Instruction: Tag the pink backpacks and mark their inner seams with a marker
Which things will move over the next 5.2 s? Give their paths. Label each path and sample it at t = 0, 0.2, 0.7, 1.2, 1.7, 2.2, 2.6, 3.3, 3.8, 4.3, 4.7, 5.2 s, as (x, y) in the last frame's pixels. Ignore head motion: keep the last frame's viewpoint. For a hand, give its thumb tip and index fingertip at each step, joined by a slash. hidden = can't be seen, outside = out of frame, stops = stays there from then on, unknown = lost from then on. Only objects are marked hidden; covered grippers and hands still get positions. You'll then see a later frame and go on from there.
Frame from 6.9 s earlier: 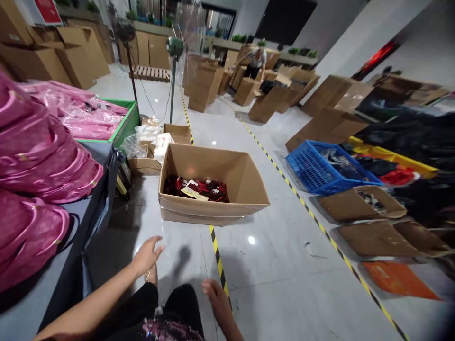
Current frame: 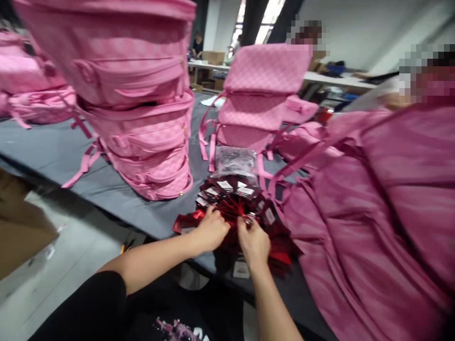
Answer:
red and black hang tag with barcode: hidden (166, 228) (147, 222) (131, 216) (141, 220) (134, 220) (135, 220) (133, 225) (132, 228) (139, 222) (137, 224) (138, 225)
left hand: (223, 227)/(223, 230) (204, 228)/(204, 231) (120, 220)/(130, 214) (131, 207)/(142, 202) (140, 215)/(145, 201) (140, 204)/(145, 204) (147, 204)/(151, 205) (146, 208)/(148, 209) (143, 208)/(146, 209) (146, 207)/(148, 206) stops
right hand: (242, 218)/(244, 225) (248, 214)/(249, 223) (151, 211)/(149, 199) (155, 202)/(157, 198) (157, 197)/(160, 198) (147, 201)/(146, 203) (149, 201)/(150, 205) (151, 207)/(147, 210) (148, 206)/(145, 209) (149, 205)/(148, 206) (152, 205)/(151, 206) (154, 205)/(152, 206)

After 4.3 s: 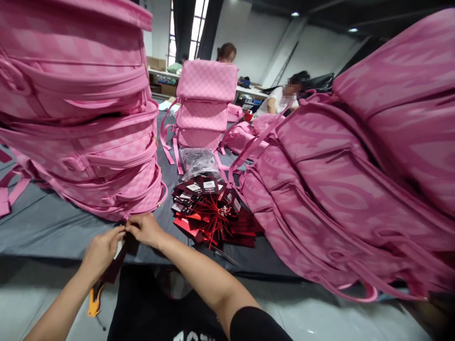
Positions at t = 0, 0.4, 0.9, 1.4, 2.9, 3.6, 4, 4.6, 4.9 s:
red and black hang tag with barcode: (117, 254) (116, 258) (118, 259) (119, 253) (114, 270) stops
red and black hang tag with barcode: hidden hidden hidden hidden (208, 249) (143, 267) (126, 248) (106, 226) (96, 251)
left hand: (122, 233)/(124, 231) (124, 232)/(124, 230) (126, 231)/(126, 229) (128, 231)/(129, 229) (226, 214)/(222, 208) (140, 243)/(146, 239) (41, 240)/(51, 235) (102, 211)/(113, 207) (99, 233)/(98, 210)
right hand: (126, 229)/(126, 231) (130, 228)/(129, 230) (133, 228)/(130, 229) (135, 224)/(134, 225) (214, 227)/(217, 241) (130, 250)/(145, 261) (104, 215)/(100, 203) (121, 203)/(123, 203) (118, 197)/(121, 195)

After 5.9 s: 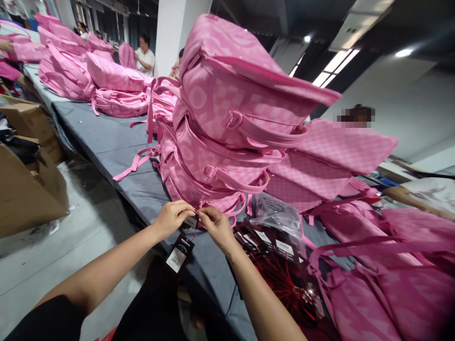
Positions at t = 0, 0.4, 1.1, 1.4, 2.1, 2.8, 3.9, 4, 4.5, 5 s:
red and black hang tag with barcode: (188, 224) (189, 227) (187, 226) (187, 226) (194, 222) (191, 226) (191, 233) (192, 230) (196, 231) (197, 236)
left hand: (194, 211)/(196, 213) (188, 213)/(193, 214) (184, 215)/(188, 221) (185, 214)/(189, 217) (192, 212)/(196, 214) (197, 213)/(199, 216) (190, 215)/(193, 219) (190, 214)/(191, 217) stops
right hand: (200, 212)/(195, 213) (198, 216)/(193, 220) (194, 215)/(192, 220) (195, 216)/(193, 221) (201, 211)/(199, 214) (204, 215)/(202, 218) (199, 220)/(197, 224) (199, 219)/(198, 222) stops

